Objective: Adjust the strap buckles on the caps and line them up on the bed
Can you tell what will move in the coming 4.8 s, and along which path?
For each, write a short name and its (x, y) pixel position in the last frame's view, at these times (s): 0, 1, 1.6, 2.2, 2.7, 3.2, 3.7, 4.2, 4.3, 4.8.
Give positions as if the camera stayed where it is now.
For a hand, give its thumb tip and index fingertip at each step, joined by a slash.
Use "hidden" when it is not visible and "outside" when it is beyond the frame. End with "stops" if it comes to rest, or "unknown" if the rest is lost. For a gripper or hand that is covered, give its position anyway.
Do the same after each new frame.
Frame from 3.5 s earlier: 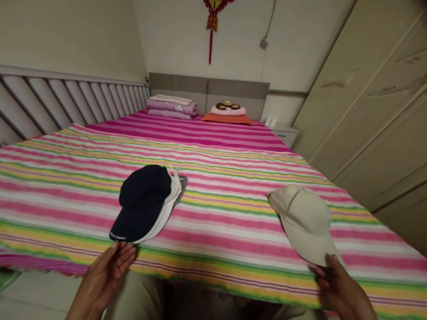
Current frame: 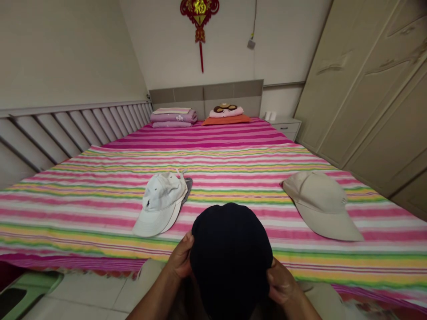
navy blue baseball cap: (231, 258) (234, 271) (229, 276) (230, 291) (229, 290) (226, 291) (224, 287) (225, 291) stops
left hand: (197, 236)/(201, 232) (190, 236)/(197, 227) (201, 230)/(206, 227) (212, 233)/(215, 230) (222, 230)/(223, 228) (232, 240)/(228, 229) (230, 241)/(228, 229) (216, 228)/(217, 223) (216, 228)/(217, 223) (218, 232)/(219, 225)
right hand: (269, 278)/(252, 256) (278, 265)/(267, 246) (271, 265)/(262, 255) (284, 259)/(275, 268) (280, 251)/(268, 255) (232, 238)/(237, 245) (234, 229)/(237, 241) (243, 226)/(254, 243) (241, 230)/(251, 245) (236, 237)/(247, 251)

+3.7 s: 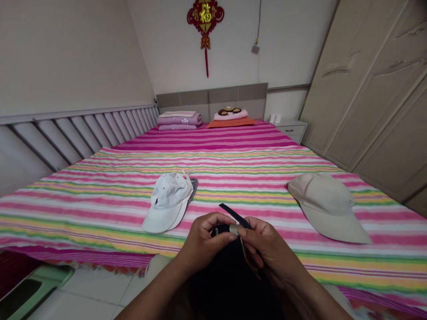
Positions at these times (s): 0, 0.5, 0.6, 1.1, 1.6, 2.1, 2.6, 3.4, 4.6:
navy blue baseball cap: (230, 280) (230, 283) (230, 283) (230, 285) (233, 284) (236, 287) stops
left hand: (236, 235)/(233, 224) (222, 223)/(224, 218) (223, 223)/(223, 218) (225, 226)/(225, 220) (229, 229)/(228, 221) (232, 232)/(232, 222) (233, 231)/(232, 221) (234, 235)/(235, 225) unknown
right hand: (239, 224)/(242, 236) (248, 221)/(258, 237) (246, 224)/(256, 239) (242, 231)/(252, 244) (243, 227)/(247, 241) (242, 226)/(248, 241) (243, 227)/(246, 237) (242, 228)/(243, 237) (242, 230)/(247, 240)

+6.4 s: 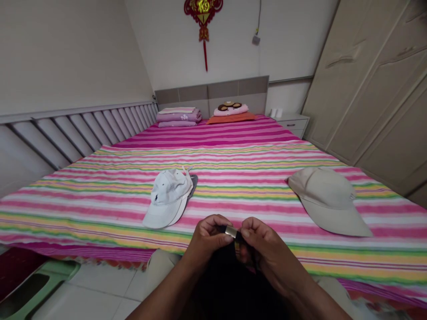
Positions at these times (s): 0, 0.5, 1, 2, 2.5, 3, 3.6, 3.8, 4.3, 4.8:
navy blue baseball cap: (235, 284) (236, 282) (236, 282) (234, 281) (235, 282) (234, 281) (236, 282) (238, 284) (244, 290) (242, 291)
left hand: (233, 239)/(229, 227) (230, 232)/(226, 222) (231, 234)/(227, 224) (233, 235)/(234, 229) (232, 225)/(233, 222) (229, 225)/(228, 219) (225, 225)/(225, 220) (228, 226)/(228, 221) (231, 222)/(236, 236) (237, 233)/(235, 244)
right hand: (242, 226)/(243, 233) (244, 226)/(244, 243) (241, 230)/(246, 245) (235, 232)/(241, 242) (232, 232)/(238, 236) (233, 238)/(238, 244) (235, 230)/(242, 240) (236, 228)/(244, 241) (238, 234)/(245, 243) (237, 246)/(243, 242)

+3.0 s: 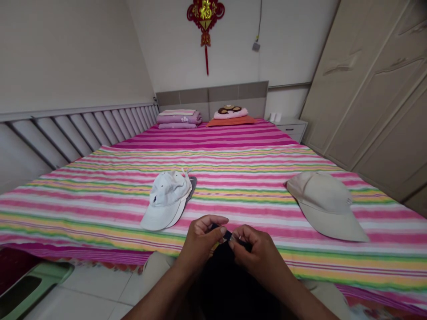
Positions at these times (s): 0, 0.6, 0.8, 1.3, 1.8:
navy blue baseball cap: (232, 284) (235, 286) (237, 287) (242, 293) (240, 294)
left hand: (228, 227)/(227, 221) (224, 228)/(224, 222) (226, 229)/(227, 224) (230, 224)/(235, 239) (236, 235)/(234, 247)
right hand: (232, 241)/(237, 247) (234, 232)/(241, 243) (234, 231)/(242, 244) (237, 236)/(244, 246) (236, 248)/(241, 245)

